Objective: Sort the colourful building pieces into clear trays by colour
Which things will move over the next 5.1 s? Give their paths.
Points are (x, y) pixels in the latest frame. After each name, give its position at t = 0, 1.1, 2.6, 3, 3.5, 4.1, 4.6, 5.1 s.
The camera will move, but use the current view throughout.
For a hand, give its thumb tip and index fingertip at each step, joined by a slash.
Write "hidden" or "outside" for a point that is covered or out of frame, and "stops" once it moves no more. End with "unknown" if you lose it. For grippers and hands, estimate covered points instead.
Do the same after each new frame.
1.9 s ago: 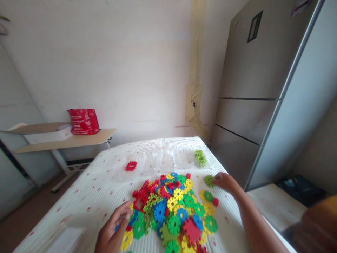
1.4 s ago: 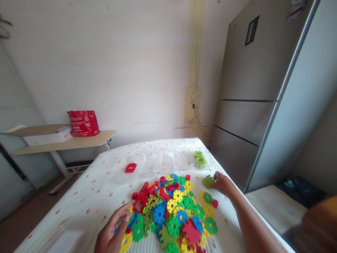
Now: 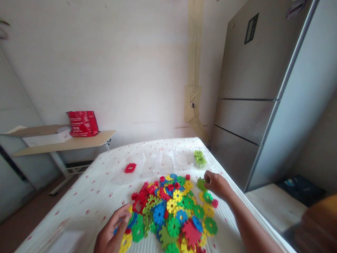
lime green square piece: (202, 184) (204, 162) (207, 163) stops
lime green square piece: (166, 235) (166, 235) (166, 235) (166, 235) (166, 235) hidden hidden (153, 221)
left hand: (128, 215)/(129, 207) (128, 215)/(130, 208) (123, 216)/(127, 209) (126, 219)/(131, 213) (132, 223)/(138, 214) outside/(174, 235) (150, 232)/(154, 230) (152, 227)/(156, 210)
right hand: (209, 185)/(207, 183) (207, 157)/(208, 155) (213, 171)/(212, 171) (199, 178)/(199, 178) outside (185, 219)/(180, 204) (198, 196)/(196, 196) (188, 215)/(181, 201)

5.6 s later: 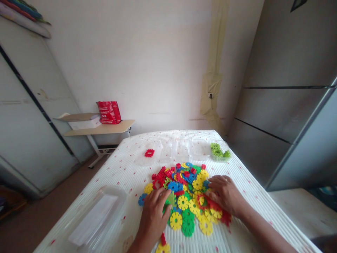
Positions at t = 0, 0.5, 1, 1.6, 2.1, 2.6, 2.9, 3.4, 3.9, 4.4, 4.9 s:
lime green lattice piece: hidden hidden (195, 184) (195, 188) (194, 185) (182, 191) (175, 196) (175, 199) stops
left hand: (166, 203)/(171, 191) (165, 203)/(169, 189) (165, 202)/(168, 194) (162, 199)/(166, 191) (159, 202)/(166, 192) (160, 199)/(165, 191) (160, 196)/(160, 189) (162, 198)/(164, 189) (165, 202)/(165, 189) (166, 203)/(166, 189) (166, 202)/(165, 186)
right hand: (207, 193)/(206, 188) (201, 197)/(201, 187) (197, 183)/(202, 182) (197, 195)/(194, 188) (194, 191)/(194, 183) (185, 198)/(181, 185) (178, 203)/(173, 189) (175, 206)/(172, 187) (177, 208)/(171, 187) (178, 208)/(171, 187) (176, 209)/(168, 188)

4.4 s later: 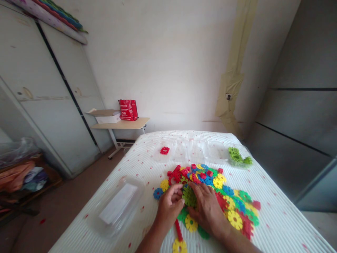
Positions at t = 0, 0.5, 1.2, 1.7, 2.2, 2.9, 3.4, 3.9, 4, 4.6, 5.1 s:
lime green square piece: (188, 196) (188, 197) (186, 196) (185, 194) (187, 196) (245, 146) (244, 155) (244, 155) (244, 155) hidden hidden
lime green lattice piece: (191, 198) (190, 199) (187, 197) (187, 196) (189, 197) (246, 147) hidden hidden hidden hidden hidden
bunch of lime green frame pieces: hidden hidden (184, 181) (184, 181) (184, 181) (184, 181) (184, 181) (184, 181) (184, 181) (184, 181) (178, 191)
left hand: (183, 200)/(182, 187) (183, 199)/(182, 184) (183, 196)/(180, 183) (183, 193)/(178, 181) (185, 195)/(179, 180) (182, 195)/(178, 182) (183, 195)/(178, 182) (179, 191)/(175, 182) (175, 189)/(171, 182) (159, 183)/(159, 180) (172, 197)/(174, 192)
right hand: (194, 207)/(188, 185) (193, 208)/(186, 186) (191, 211)/(187, 185) (190, 214)/(188, 184) (193, 201)/(194, 192) (246, 144)/(247, 144) (241, 145)/(245, 144) (245, 142)/(246, 143) (248, 141)/(247, 143) (202, 178)/(198, 181) (183, 185)/(180, 185)

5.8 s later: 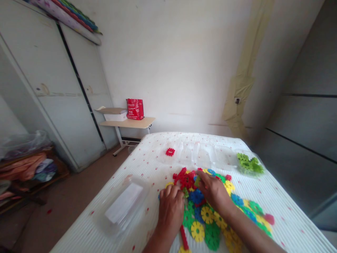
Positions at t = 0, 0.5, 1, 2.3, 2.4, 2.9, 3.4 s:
bunch of lime green frame pieces: (186, 192) (191, 191) (189, 192) (187, 195) (188, 196) (190, 201) (193, 204)
left hand: (181, 198)/(185, 200) (184, 194)/(184, 196) (186, 197)/(184, 199) (185, 196)/(184, 199) (186, 198)/(184, 200) (189, 202)/(187, 203) (192, 205)/(189, 207)
right hand: (201, 181)/(195, 176) (206, 191)/(206, 190) (194, 210)/(187, 208) (198, 206)/(192, 205) (201, 197)/(198, 190) (199, 198)/(198, 194) (205, 207)/(199, 203)

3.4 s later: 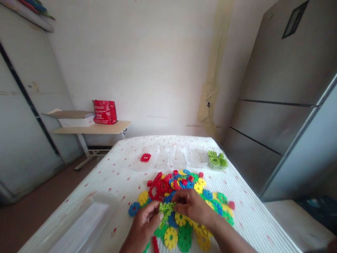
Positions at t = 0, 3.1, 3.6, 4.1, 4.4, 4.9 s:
bunch of lime green frame pieces: (167, 210) (218, 158) (217, 159) (217, 158) (218, 160) (221, 159)
left hand: (164, 212)/(162, 214) (163, 214)/(165, 207) unknown
right hand: (177, 210)/(172, 208) (221, 160)/(216, 159) (216, 159)/(219, 161) (221, 159)/(219, 160) (220, 159)/(219, 162) (211, 175)/(207, 177)

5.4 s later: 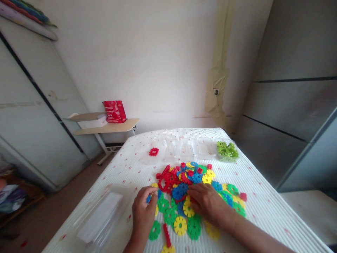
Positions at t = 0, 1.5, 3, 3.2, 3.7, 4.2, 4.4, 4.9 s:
pile of colourful building pieces: hidden (193, 201) (184, 200) (183, 200) (176, 205) (178, 204) (178, 202) (180, 201)
left hand: (155, 192)/(157, 191) (155, 189)/(159, 186) (165, 228)/(164, 200) (163, 226)/(158, 198) (159, 221)/(146, 194) (165, 210)/(157, 192) (169, 209)/(167, 192) (158, 172)/(161, 171)

